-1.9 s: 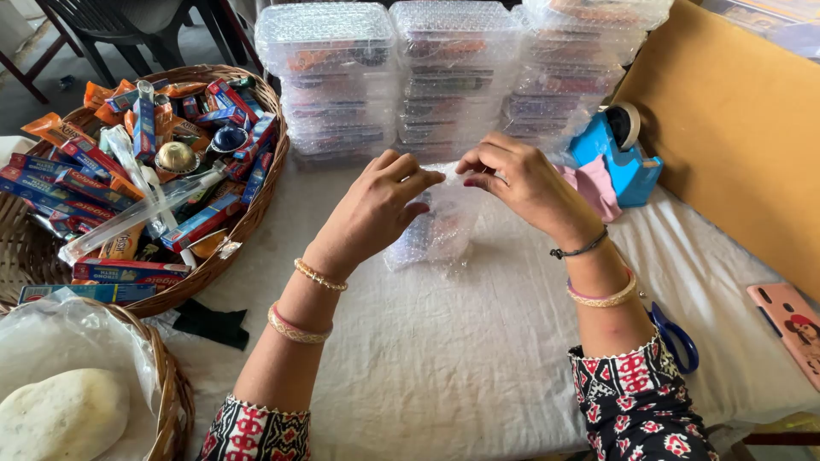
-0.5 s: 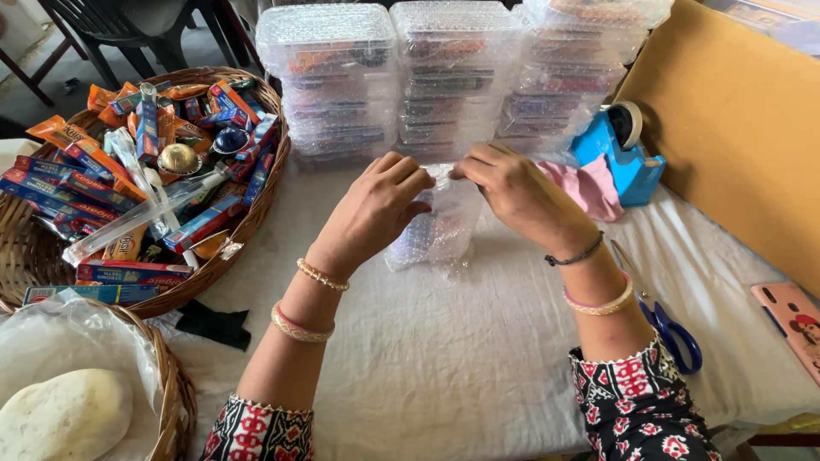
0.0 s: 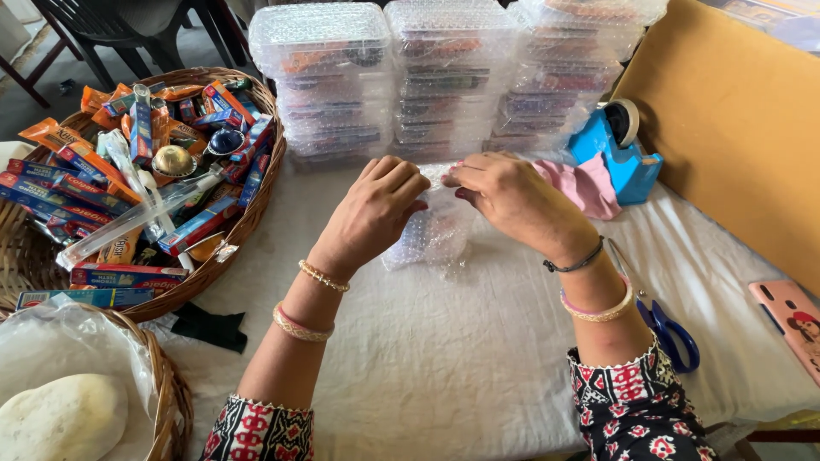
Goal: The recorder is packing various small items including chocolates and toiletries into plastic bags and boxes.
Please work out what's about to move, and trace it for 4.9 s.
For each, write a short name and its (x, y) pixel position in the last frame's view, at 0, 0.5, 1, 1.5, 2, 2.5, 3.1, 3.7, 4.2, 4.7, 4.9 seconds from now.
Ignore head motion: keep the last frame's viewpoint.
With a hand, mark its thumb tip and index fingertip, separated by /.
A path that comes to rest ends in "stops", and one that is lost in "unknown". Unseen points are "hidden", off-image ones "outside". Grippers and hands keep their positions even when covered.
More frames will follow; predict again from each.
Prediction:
bubble-wrapped clear plastic box: (429, 223) (431, 223) (437, 227) (443, 222) stops
left hand: (428, 207)/(426, 189) (428, 202)/(425, 196) (447, 221)/(445, 165) (443, 220)/(453, 170) (437, 220)/(454, 179) (433, 219)/(448, 186) (426, 212)/(450, 181) stops
right hand: (463, 192)/(445, 178) (454, 201)/(444, 180) (453, 198)/(451, 179) (461, 173)/(459, 154) (475, 167)/(473, 157) (648, 147)/(649, 142) (653, 149)/(651, 148) (640, 148)/(641, 150) (642, 145)/(642, 147) (637, 173)/(644, 173) (638, 175)/(641, 176)

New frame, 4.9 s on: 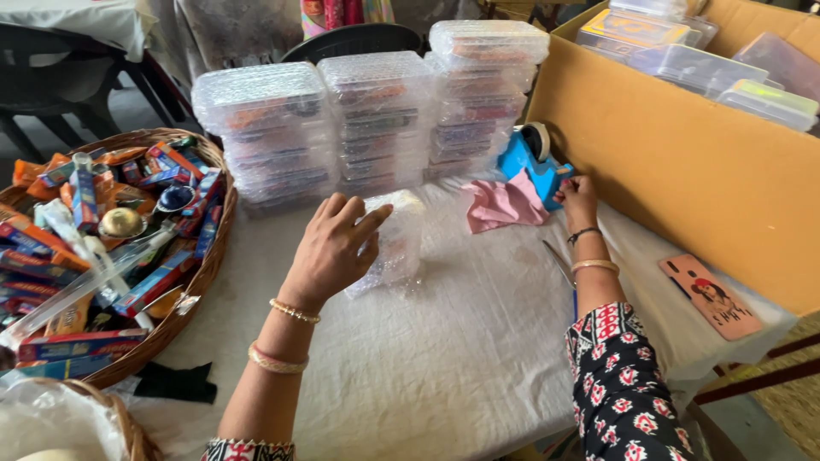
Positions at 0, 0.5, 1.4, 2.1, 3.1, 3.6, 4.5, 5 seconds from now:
left hand: (373, 234)/(391, 207) (370, 237)/(388, 209) (374, 235)/(380, 222) (377, 242)/(389, 207) (369, 232)/(372, 206) (371, 227)/(367, 203) (378, 231)/(372, 210) (377, 234)/(373, 213)
right hand: (563, 179)/(566, 179) (454, 174)/(456, 177) (393, 207)/(408, 201) (406, 210)/(401, 190) (401, 216)/(390, 197) (402, 214)/(393, 191) (570, 160)/(575, 159) (560, 161)/(565, 163)

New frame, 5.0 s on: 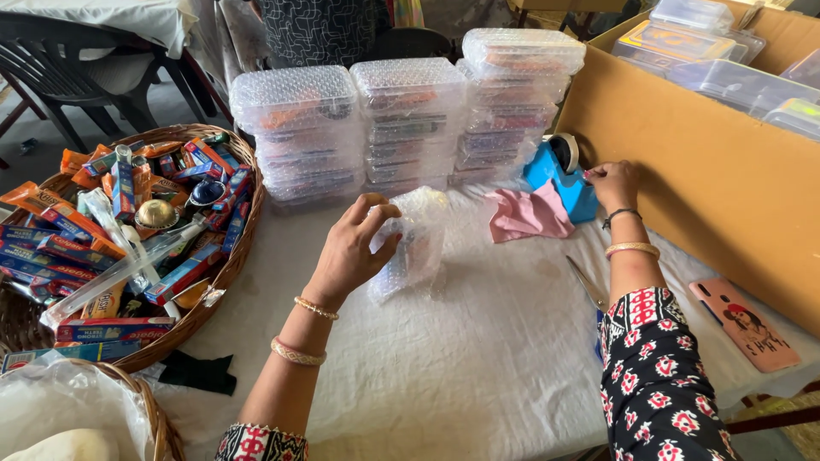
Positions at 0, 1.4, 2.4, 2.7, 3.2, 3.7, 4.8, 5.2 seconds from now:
bubble-wrapped clear plastic box: (409, 245) (413, 244) (416, 253) (415, 251) (413, 251) (389, 223) (395, 203) (401, 218)
left hand: (398, 234)/(395, 214) (402, 235)/(399, 216) (407, 241)/(403, 220) (407, 241)/(400, 220) (406, 241)/(408, 214) (368, 211)/(348, 186) (402, 242)/(352, 187) (413, 229)/(377, 184)
right hand: (585, 172)/(590, 174) (587, 197)/(587, 198) (411, 215)/(419, 207) (411, 217)/(424, 191) (415, 220)/(415, 198) (397, 198)/(404, 196) (415, 212)/(408, 178) (419, 196)/(413, 183)

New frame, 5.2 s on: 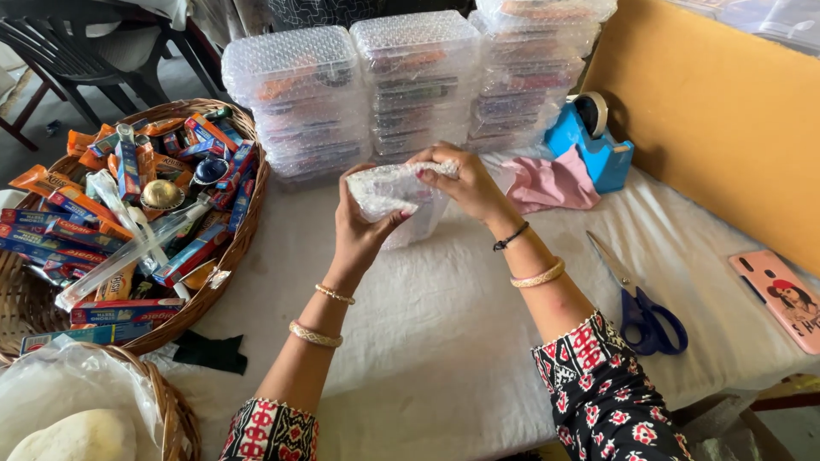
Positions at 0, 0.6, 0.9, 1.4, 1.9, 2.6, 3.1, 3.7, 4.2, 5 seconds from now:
bubble-wrapped clear plastic box: (400, 202) (406, 209) (408, 214) (406, 218) (407, 219) (399, 217) stops
left hand: (411, 213)/(374, 166) (400, 197)/(381, 171) (397, 189)/(383, 185) (395, 190)/(390, 179) (393, 185)/(385, 173) (389, 202)/(364, 177) (378, 188)/(362, 182) (382, 188)/(369, 181) (370, 194)/(378, 181) (356, 187)/(353, 186)
right hand: (416, 179)/(412, 164) (410, 168)/(418, 159) (405, 170)/(418, 161) (397, 184)/(402, 166) (399, 183)/(404, 167) (398, 177)/(405, 167) (390, 188)/(396, 176) stops

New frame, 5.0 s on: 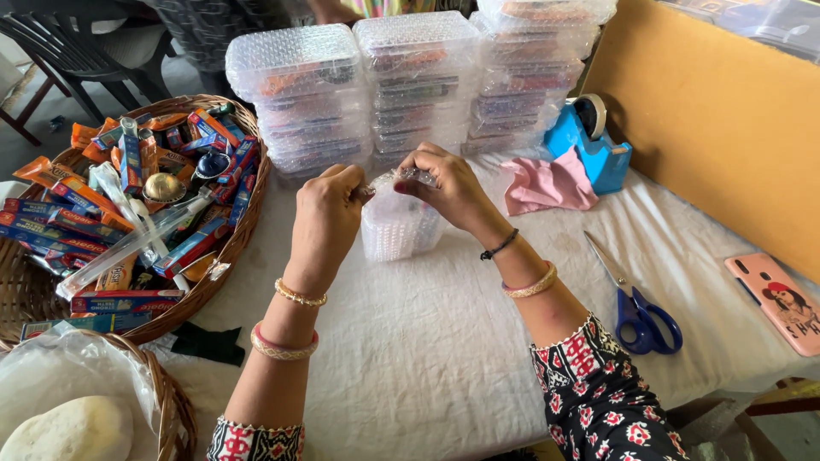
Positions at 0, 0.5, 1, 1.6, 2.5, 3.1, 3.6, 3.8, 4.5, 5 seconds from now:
left hand: (360, 188)/(356, 186) (374, 173)/(359, 184) (385, 189)/(360, 186) (403, 193)/(387, 170) (389, 184)/(375, 169) (381, 181)/(368, 168) (387, 184)/(372, 170) (385, 183)/(370, 168) (373, 195)/(342, 172) (376, 187)/(371, 182)
right hand: (393, 188)/(403, 176) (392, 189)/(402, 178) (393, 188)/(400, 175) (423, 190)/(424, 162) (430, 174)/(445, 167) (418, 178)/(439, 173) (415, 173)/(428, 158) (408, 173)/(425, 157) (413, 181)/(413, 143) (409, 186)/(404, 160)

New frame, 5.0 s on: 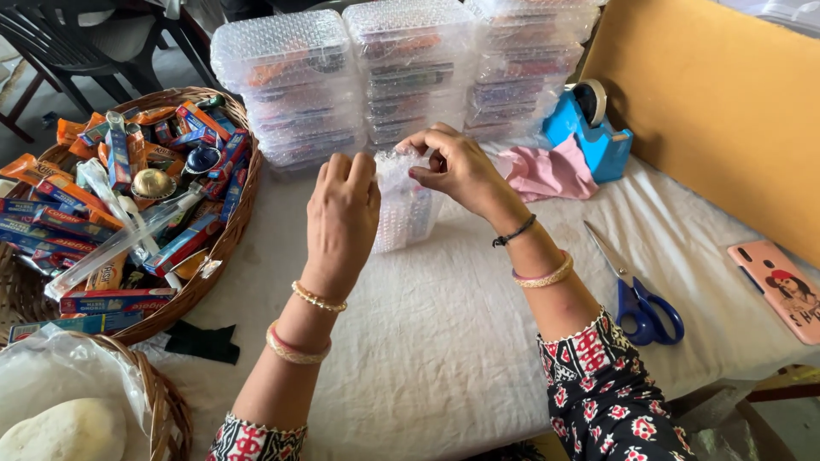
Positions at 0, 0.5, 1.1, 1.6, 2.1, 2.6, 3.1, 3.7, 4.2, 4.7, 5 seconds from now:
left hand: (373, 178)/(368, 173) (383, 182)/(376, 176) (376, 185)/(364, 153) (368, 175)/(366, 169) (381, 173)/(373, 161) (365, 184)/(372, 170) (366, 173)/(350, 170) (365, 170)/(352, 175) (366, 164)/(354, 172) (362, 178)/(342, 175) (362, 176)/(356, 176)
right hand: (407, 176)/(401, 150) (405, 173)/(400, 152) (386, 178)/(394, 151) (386, 173)/(396, 163) (407, 172)/(402, 154) (402, 177)/(412, 159) (406, 167)/(416, 155) (403, 154)/(421, 152) (379, 183)/(398, 158) (384, 176)/(406, 151) (380, 180)/(407, 158)

